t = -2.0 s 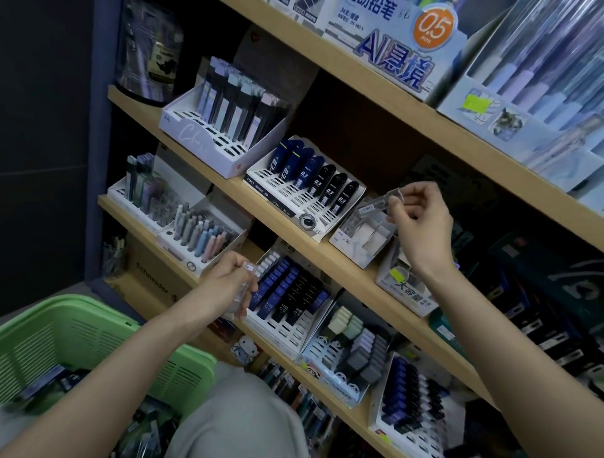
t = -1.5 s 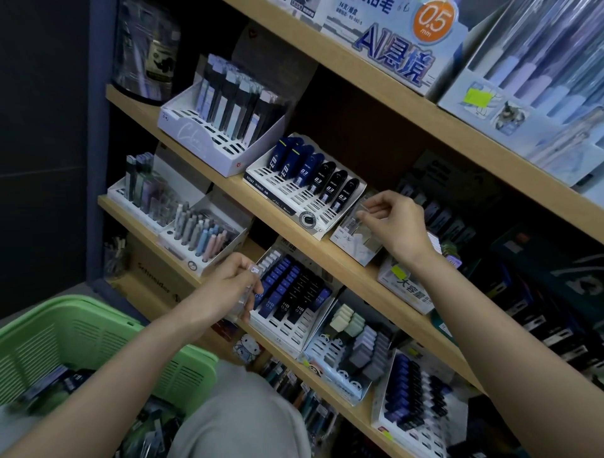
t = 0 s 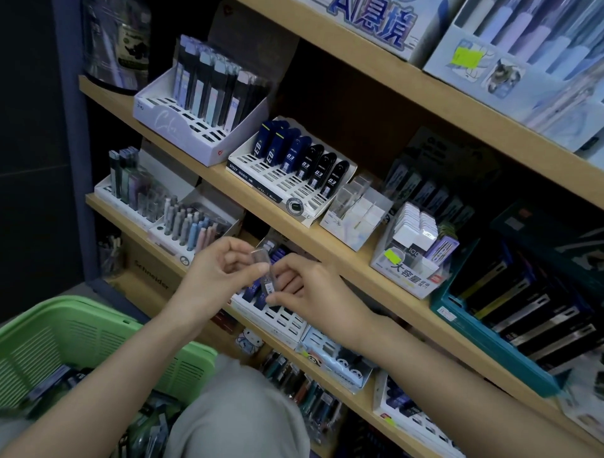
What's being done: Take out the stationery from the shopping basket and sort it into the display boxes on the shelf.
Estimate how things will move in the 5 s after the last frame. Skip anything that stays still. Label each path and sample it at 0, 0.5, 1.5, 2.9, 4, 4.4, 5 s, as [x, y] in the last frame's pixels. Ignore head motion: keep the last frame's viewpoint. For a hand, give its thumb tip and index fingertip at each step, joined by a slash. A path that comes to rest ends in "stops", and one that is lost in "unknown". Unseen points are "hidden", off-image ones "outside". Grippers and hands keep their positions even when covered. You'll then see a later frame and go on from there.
small clear lead case: [265, 272] [333, 242] [346, 199] hidden hidden hidden hidden
left hand: [268, 267]/[260, 254] [333, 231]/[328, 224] [336, 235]/[359, 203] [50, 425]/[53, 412] [69, 397]/[81, 407] [54, 385]/[51, 391] [47, 396]/[44, 406]
right hand: [264, 298]/[266, 277] [339, 242]/[337, 215] [346, 191]/[348, 182] [117, 423]/[122, 409] [85, 415]/[79, 421] [90, 445]/[93, 404] outside/[89, 436]

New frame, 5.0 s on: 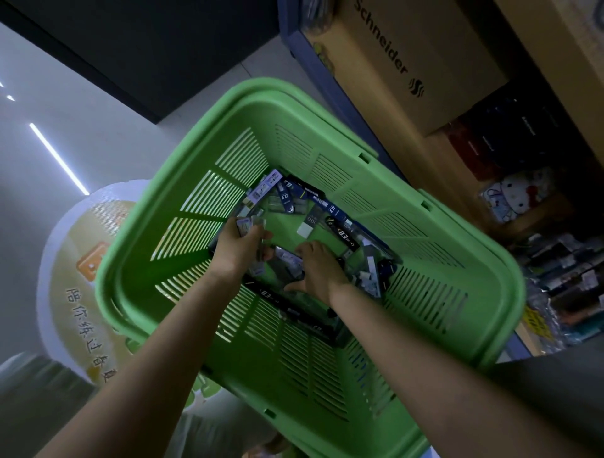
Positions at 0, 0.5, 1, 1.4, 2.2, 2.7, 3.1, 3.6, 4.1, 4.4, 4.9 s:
long gray lead case with pale blue cap: hidden hidden [273, 260] [261, 243] outside hidden hidden hidden hidden hidden hidden
lead case with purple label: hidden hidden hidden [220, 267] outside hidden hidden hidden hidden hidden hidden
left hand: [261, 219]/[259, 222] [257, 227]/[259, 231] [244, 238]/[243, 239] [246, 253]/[242, 258] [424, 454]/outside unknown
right hand: [285, 282]/[299, 248] [287, 296]/[292, 284] [290, 283]/[286, 287] [285, 278]/[275, 272] unknown

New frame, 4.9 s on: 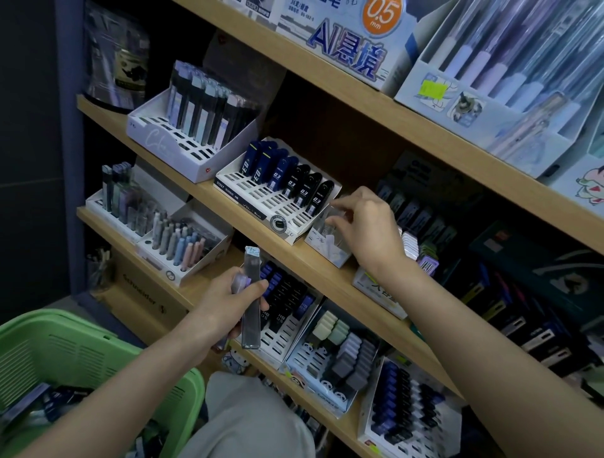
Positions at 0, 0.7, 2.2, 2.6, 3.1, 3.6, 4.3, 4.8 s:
small clear lead case: [330, 217] [374, 202] hidden hidden hidden hidden hidden hidden
long gray lead case with pale blue cap: [251, 297] [257, 295] [264, 284] [271, 300] [277, 270] [206, 140] [187, 94] [185, 104]
lead case with purple label: [240, 284] [246, 282] [250, 276] [254, 289] [242, 281] [129, 206] [86, 203] [101, 206]
left hand: [264, 276]/[260, 281] [270, 274]/[269, 277] [284, 266]/[285, 271] [290, 289]/[291, 286] [283, 288]/[281, 281] [165, 199]/[165, 198] [115, 195]/[116, 196] [126, 202]/[126, 200]
right hand: [331, 213]/[333, 200] [393, 190]/[390, 189] [324, 210]/[323, 207] [279, 260]/[280, 262] [279, 248]/[278, 236] [216, 125]/[221, 123] [190, 75]/[197, 77] [184, 92]/[195, 66]

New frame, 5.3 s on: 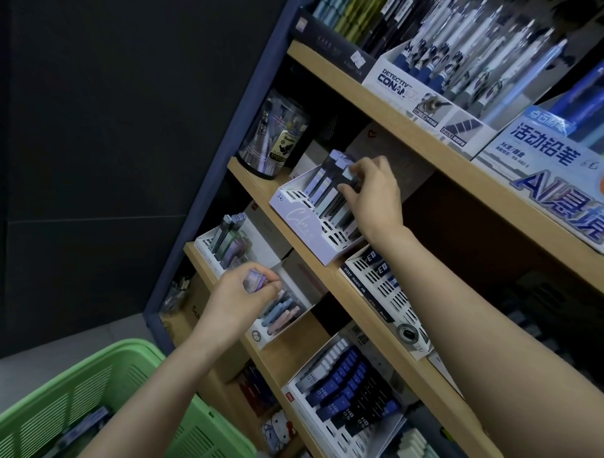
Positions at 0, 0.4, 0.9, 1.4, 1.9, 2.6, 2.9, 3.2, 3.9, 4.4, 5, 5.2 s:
lead case with purple label: [255, 281] [251, 300] [285, 311] [378, 352] [588, 428] outside outside outside outside outside outside outside
small clear lead case: hidden hidden hidden [312, 364] [385, 391] [492, 431] [500, 440] [499, 443] [519, 457] [571, 389] hidden hidden
left hand: [276, 282]/[279, 281] [274, 258]/[275, 281] [279, 267]/[305, 280] [346, 320]/[357, 335] [404, 398]/[394, 395] [511, 434]/[513, 448] [521, 445]/[532, 457] [520, 448]/outside outside [510, 396]/[521, 389] [560, 446]/[590, 417] [557, 446]/[584, 418]
right hand: [342, 181]/[352, 167] [338, 194]/[351, 166] [281, 310]/[275, 307] [374, 367]/[372, 323] [595, 407]/[588, 398] outside outside outside/[601, 412] [568, 444]/[551, 422] outside/[601, 381] outside outside

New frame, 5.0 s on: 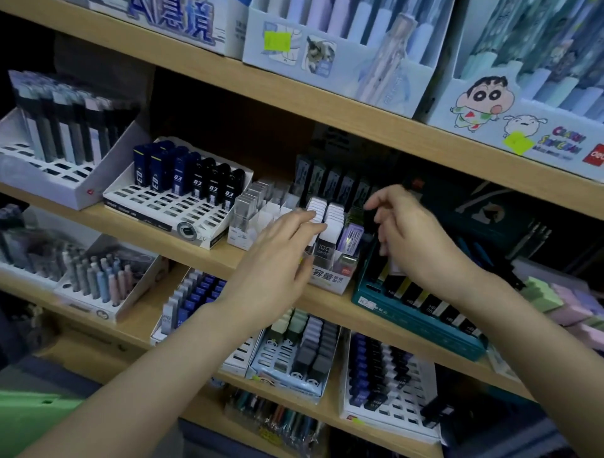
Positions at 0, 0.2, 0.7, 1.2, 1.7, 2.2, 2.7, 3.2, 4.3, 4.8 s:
lead case with purple label: [350, 237] [351, 237] [357, 227] [353, 233] [354, 244] [350, 249] [350, 252] [345, 256] stops
small clear lead case: hidden hidden hidden hidden hidden hidden hidden [336, 234] [257, 190] [252, 197]
left hand: [313, 252]/[329, 217] [315, 253]/[330, 220] [314, 255]/[328, 218] [319, 252]/[329, 218] [319, 253]/[330, 216] [320, 254]/[331, 216] [320, 255]/[329, 216] [326, 235]/[330, 257] [245, 218]/[253, 190] [244, 216]/[254, 188]
right hand: [380, 208]/[364, 208] [333, 266]/[339, 254] [360, 197]/[361, 186] [352, 209]/[356, 196] [354, 220]/[359, 213] [349, 226]/[357, 223] [350, 216]/[354, 210] [335, 190]/[327, 173] [262, 169]/[262, 164] [254, 176]/[253, 183]

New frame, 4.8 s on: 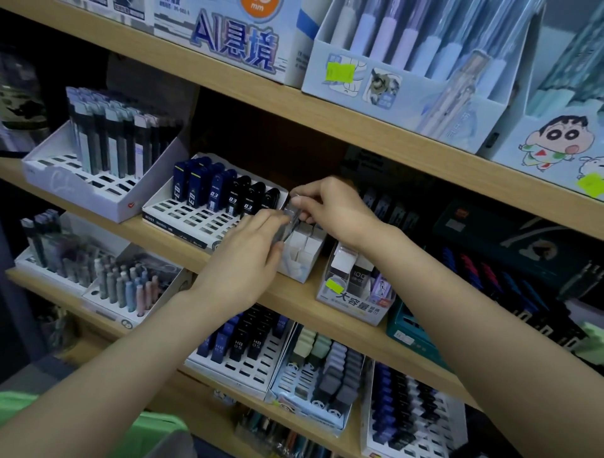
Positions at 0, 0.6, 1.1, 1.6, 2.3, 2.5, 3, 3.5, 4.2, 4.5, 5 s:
left hand: [281, 239]/[291, 210] [279, 239]/[290, 210] [281, 237]/[295, 207] [182, 300]/[176, 296] outside outside outside outside outside outside outside
right hand: [292, 197]/[289, 204] [287, 208]/[295, 218] [305, 219]/[283, 215] [251, 235]/[252, 220] outside outside outside outside outside outside outside

